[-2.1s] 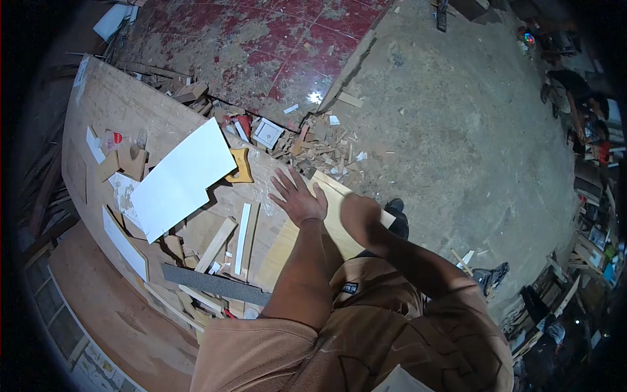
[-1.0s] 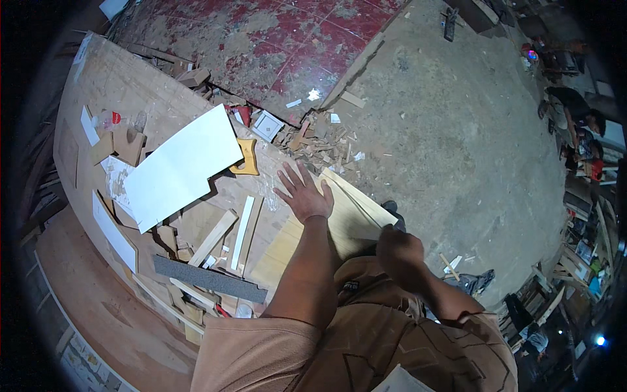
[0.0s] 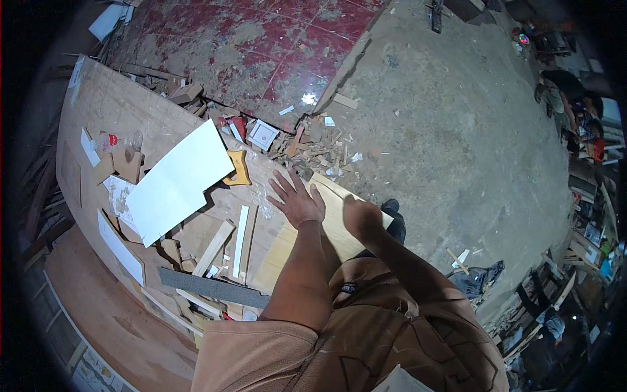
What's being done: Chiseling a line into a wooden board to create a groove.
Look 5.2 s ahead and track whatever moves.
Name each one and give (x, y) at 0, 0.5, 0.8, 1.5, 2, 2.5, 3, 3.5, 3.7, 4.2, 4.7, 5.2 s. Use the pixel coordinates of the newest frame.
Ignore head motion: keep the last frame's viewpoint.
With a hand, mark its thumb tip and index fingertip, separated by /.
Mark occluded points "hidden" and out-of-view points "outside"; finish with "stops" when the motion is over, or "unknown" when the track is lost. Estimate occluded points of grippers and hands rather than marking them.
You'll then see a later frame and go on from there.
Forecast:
hand saw with thin steel blade: (338, 195) (330, 187) (355, 211) (350, 204) (361, 214) (359, 210) (350, 204) (338, 193) (356, 212) (350, 203) (337, 196) (334, 189)
right hand: (349, 208)/(350, 206) (343, 202)/(345, 201) (375, 231)/(378, 229) (364, 215)/(365, 214) (383, 233)/(383, 229) (379, 227)/(380, 225) (365, 219)/(368, 218) (349, 206)/(350, 206) (374, 235)/(376, 235) (360, 224)/(362, 219) (353, 209)/(356, 208) (349, 204)/(350, 204)

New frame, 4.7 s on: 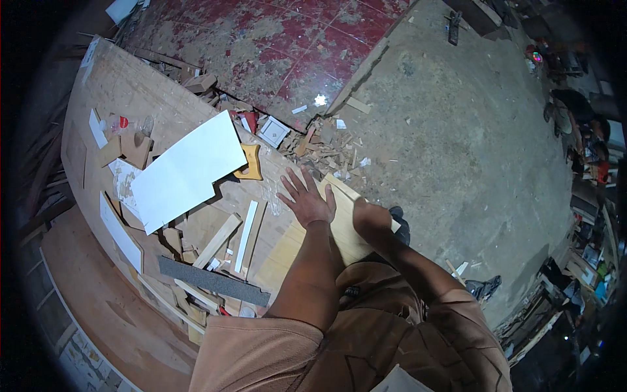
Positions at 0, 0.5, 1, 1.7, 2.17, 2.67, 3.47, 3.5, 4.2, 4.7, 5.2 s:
hand saw with thin steel blade: (348, 197) (345, 190) (367, 208) (369, 213) (359, 202) (374, 216) (369, 211) (369, 212) (370, 213) (374, 218) (362, 204)
right hand: (363, 212)/(365, 211) (359, 206)/(360, 206) (386, 227)/(388, 221) (384, 234)/(388, 232) (372, 218)/(375, 216) (401, 228)/(404, 228) (386, 229)/(386, 220) (387, 235)/(388, 224) (390, 234)/(391, 225) (393, 239)/(396, 233) (380, 221)/(381, 215)

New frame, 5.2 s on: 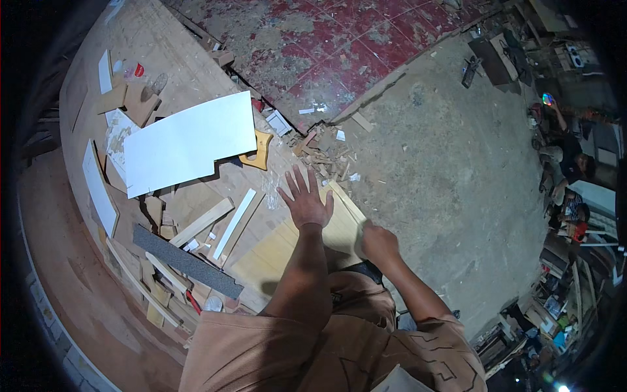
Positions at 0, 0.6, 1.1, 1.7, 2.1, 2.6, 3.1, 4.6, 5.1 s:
hand saw with thin steel blade: (355, 216) (355, 217) (347, 205) (346, 205) (345, 202) (346, 207) (351, 219) (358, 226) (346, 207)
right hand: (368, 236)/(370, 230) (371, 239)/(372, 233) (358, 224)/(360, 220) (357, 225)/(359, 221) (356, 226)/(358, 224) (354, 224)/(355, 222) (358, 239)/(361, 238) (370, 242)/(371, 245) (357, 225)/(358, 224)

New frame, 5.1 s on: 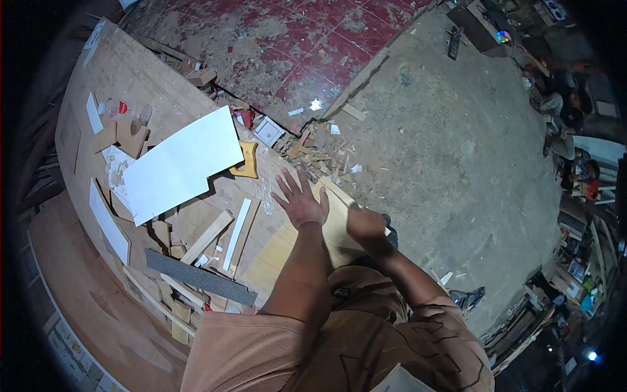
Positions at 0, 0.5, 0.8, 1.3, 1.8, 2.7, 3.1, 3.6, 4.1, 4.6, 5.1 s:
hand saw with thin steel blade: (343, 202) (352, 211) (349, 210) (359, 219) (342, 200) (348, 206) (362, 222) (353, 214) (346, 202) (340, 196) (352, 209)
right hand: (358, 218)/(359, 217) (367, 222)/(366, 225) (363, 227)/(366, 225) (379, 242)/(380, 242) (355, 216)/(357, 217) (360, 224)/(360, 224) (379, 241)/(379, 240) (368, 229)/(369, 228) (359, 219)/(360, 220) (351, 211)/(352, 212) (366, 226)/(368, 227)

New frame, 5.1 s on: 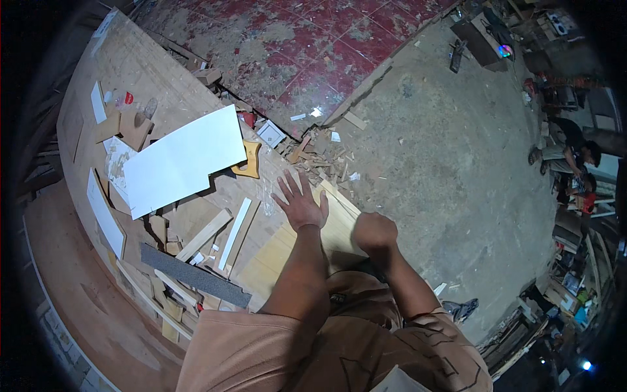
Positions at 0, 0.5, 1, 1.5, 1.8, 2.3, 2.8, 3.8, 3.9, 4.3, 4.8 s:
hand saw with thin steel blade: (350, 213) (345, 207) (351, 216) (334, 198) (331, 196) (336, 196) (342, 195) (344, 197) (342, 197) (350, 206) (360, 223)
right hand: (363, 230)/(366, 231) (355, 223)/(356, 224) (364, 231)/(365, 232) (332, 216)/(344, 210) (330, 225)/(340, 207) (334, 223)/(341, 204) (335, 223)/(347, 199) (349, 209)/(351, 204) (347, 208)/(349, 204) (356, 217)/(359, 212) (371, 233)/(374, 229)

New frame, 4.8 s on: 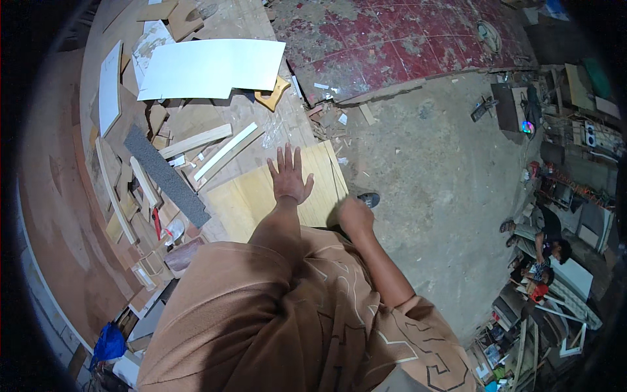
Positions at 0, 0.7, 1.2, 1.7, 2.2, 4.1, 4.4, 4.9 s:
hand saw with thin steel blade: (339, 193) (335, 177) (336, 192) (342, 199) (340, 198) (338, 171) (340, 194) (336, 189)
right hand: (345, 206)/(348, 204) (338, 191)/(340, 189) (345, 204)/(347, 204) (348, 209)/(350, 208) (346, 209)/(347, 210) (339, 186)/(342, 186) (345, 203)/(348, 204) (342, 200)/(345, 198)

